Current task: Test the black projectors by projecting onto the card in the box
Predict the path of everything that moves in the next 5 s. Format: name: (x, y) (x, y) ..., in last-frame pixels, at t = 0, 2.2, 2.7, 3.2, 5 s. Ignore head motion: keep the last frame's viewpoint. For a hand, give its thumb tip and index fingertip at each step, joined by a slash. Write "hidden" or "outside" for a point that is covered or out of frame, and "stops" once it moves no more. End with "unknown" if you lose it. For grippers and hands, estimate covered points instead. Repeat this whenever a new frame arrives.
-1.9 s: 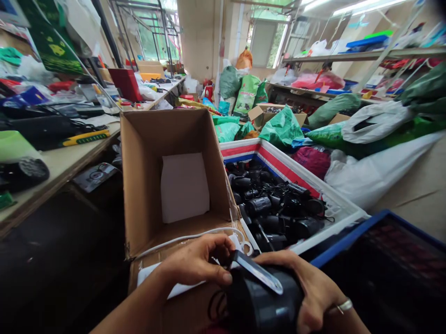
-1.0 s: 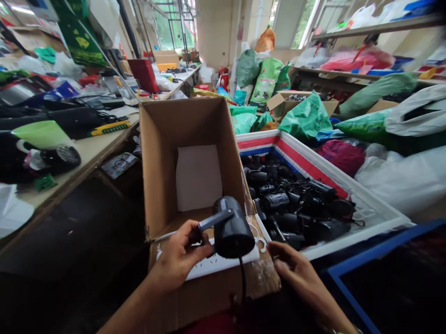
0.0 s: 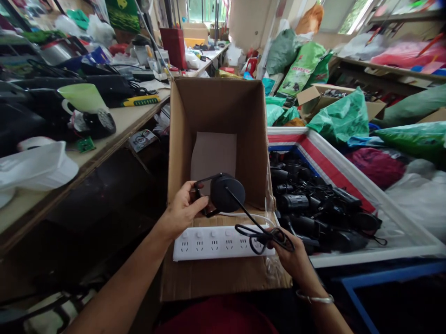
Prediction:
black projector with bracket and cord: (226, 192) (220, 193) (224, 198) (242, 213) hidden
left hand: (213, 197)/(205, 187) (205, 200)/(199, 195) (214, 216)/(212, 217) (227, 237)/(226, 238) (279, 251)/(277, 222)

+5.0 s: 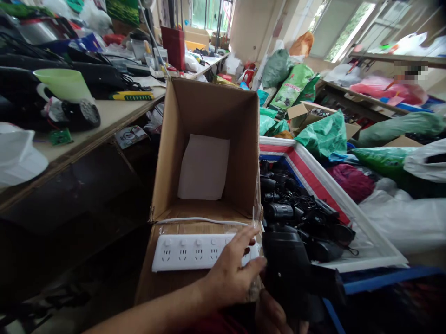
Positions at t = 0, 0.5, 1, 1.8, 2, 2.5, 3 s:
black projector with bracket and cord: hidden (268, 253) (258, 254) (263, 266) (264, 264) (273, 271) (273, 278)
left hand: (264, 264)/(264, 233) (253, 236)/(250, 231) (248, 302)/(245, 214) (250, 294)/(248, 235) (253, 283)/(251, 232) (260, 298)/(274, 264) (269, 319)/(277, 267)

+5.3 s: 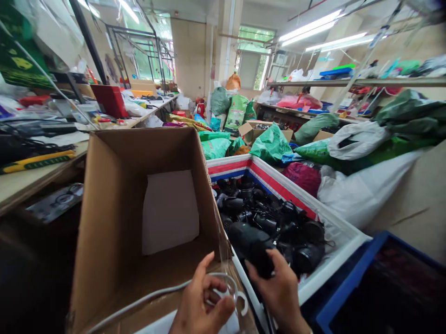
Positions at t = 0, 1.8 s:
black projector with bracket and cord: (251, 247) (148, 303)
left hand: (229, 293)/(213, 256) outside/(104, 307)
right hand: (250, 261)/(258, 254) (248, 312)/(244, 317)

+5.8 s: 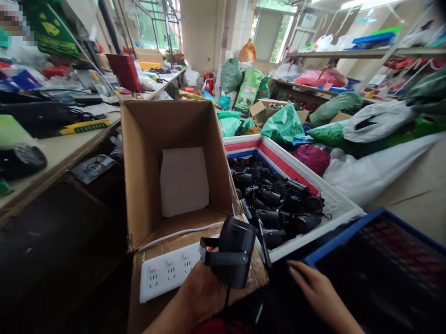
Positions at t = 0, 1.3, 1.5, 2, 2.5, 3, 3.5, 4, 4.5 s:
black projector with bracket and cord: (234, 251) (324, 274) (324, 275) (324, 276) (315, 265) (304, 253) (309, 260) (315, 270) (277, 232)
small mallet with yellow tip and black handle: (263, 243) (407, 320) (401, 316) outside (396, 313) (361, 296) (369, 290) (345, 273) hidden
left hand: (218, 248)/(234, 247) (326, 288)/(323, 273) stops
right hand: (286, 270)/(281, 266) (392, 321)/(381, 310) (388, 316)/(384, 295) (426, 304)/(439, 286) (387, 309)/(385, 293) (359, 297)/(349, 287) (366, 295)/(345, 276) (338, 274)/(327, 262) (265, 231)/(264, 229)

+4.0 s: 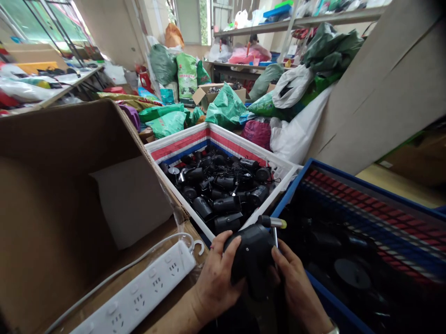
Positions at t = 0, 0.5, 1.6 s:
black projector with bracket and cord: (251, 253) (208, 233) (215, 257)
small mallet with yellow tip and black handle: (276, 243) hidden (205, 229)
left hand: (246, 274)/(241, 239) (204, 245)/(202, 234) (213, 297)/(198, 247)
right hand: (270, 248)/(264, 236) (218, 225)/(218, 223) (231, 223)/(225, 241)

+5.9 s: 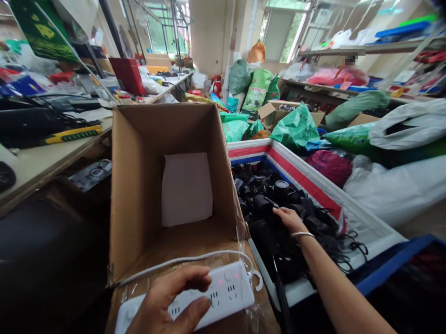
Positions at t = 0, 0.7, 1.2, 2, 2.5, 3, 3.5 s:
black projector with bracket and cord: hidden (266, 324) outside outside outside (163, 293) (162, 295)
left hand: (204, 295)/(207, 273) outside/(247, 278) outside outside unknown
right hand: (273, 208)/(274, 214) outside/(313, 324) outside/(239, 316) outside outside (269, 319)/(261, 314) (237, 281)/(240, 285)

